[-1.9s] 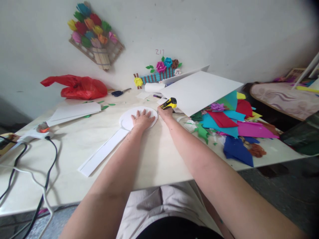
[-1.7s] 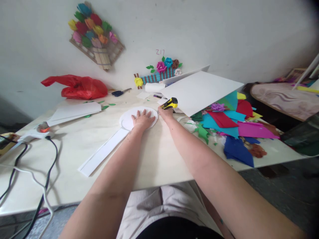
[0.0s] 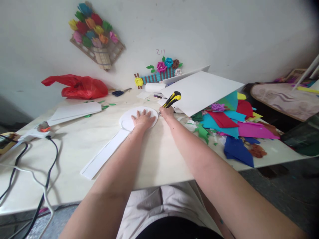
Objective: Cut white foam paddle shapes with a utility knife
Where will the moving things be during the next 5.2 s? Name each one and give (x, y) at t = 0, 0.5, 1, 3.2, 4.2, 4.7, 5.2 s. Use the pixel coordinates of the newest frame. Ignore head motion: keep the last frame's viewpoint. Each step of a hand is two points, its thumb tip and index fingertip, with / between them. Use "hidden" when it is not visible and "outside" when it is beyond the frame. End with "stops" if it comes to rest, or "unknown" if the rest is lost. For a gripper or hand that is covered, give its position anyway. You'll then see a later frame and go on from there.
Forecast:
white foam paddle cutout: (129, 126) (128, 126) (128, 127) (124, 120) (129, 126) stops

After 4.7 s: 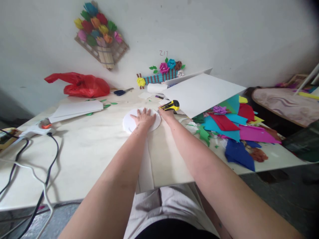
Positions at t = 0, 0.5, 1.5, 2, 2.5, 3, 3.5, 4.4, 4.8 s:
white foam paddle cutout: (130, 126) (130, 127) (130, 126) (143, 127) (144, 128) (145, 127) (143, 120) (143, 107) (143, 105)
yellow and black utility knife: (170, 105) (170, 105) hidden hidden (171, 107) (179, 108) (181, 108) (177, 108) (177, 108)

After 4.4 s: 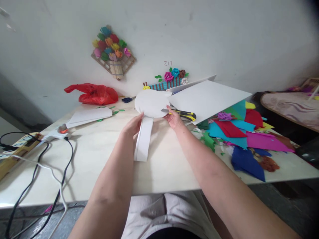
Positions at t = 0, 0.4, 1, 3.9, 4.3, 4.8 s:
white foam paddle cutout: (149, 114) (149, 111) (144, 108) (136, 98) (138, 107) (139, 107)
yellow and black utility knife: (181, 114) (182, 114) (181, 113) (179, 113) (177, 113) (172, 113)
left hand: (143, 110)/(147, 114) (152, 118)/(144, 119) (139, 119)/(134, 112) (137, 107)/(133, 110) (144, 113)/(140, 114) (145, 112)/(143, 114)
right hand: (168, 109)/(166, 106) (168, 108)/(168, 105) (168, 109)/(165, 108) (166, 111)/(162, 112) (163, 113)/(161, 113) (158, 118)/(155, 118)

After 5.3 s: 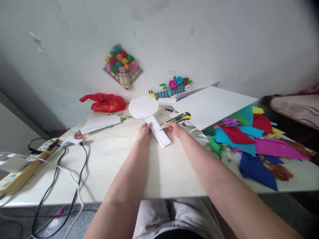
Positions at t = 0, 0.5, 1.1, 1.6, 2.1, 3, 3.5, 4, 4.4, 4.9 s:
right hand: (164, 124)/(161, 125) (168, 121)/(164, 121) stops

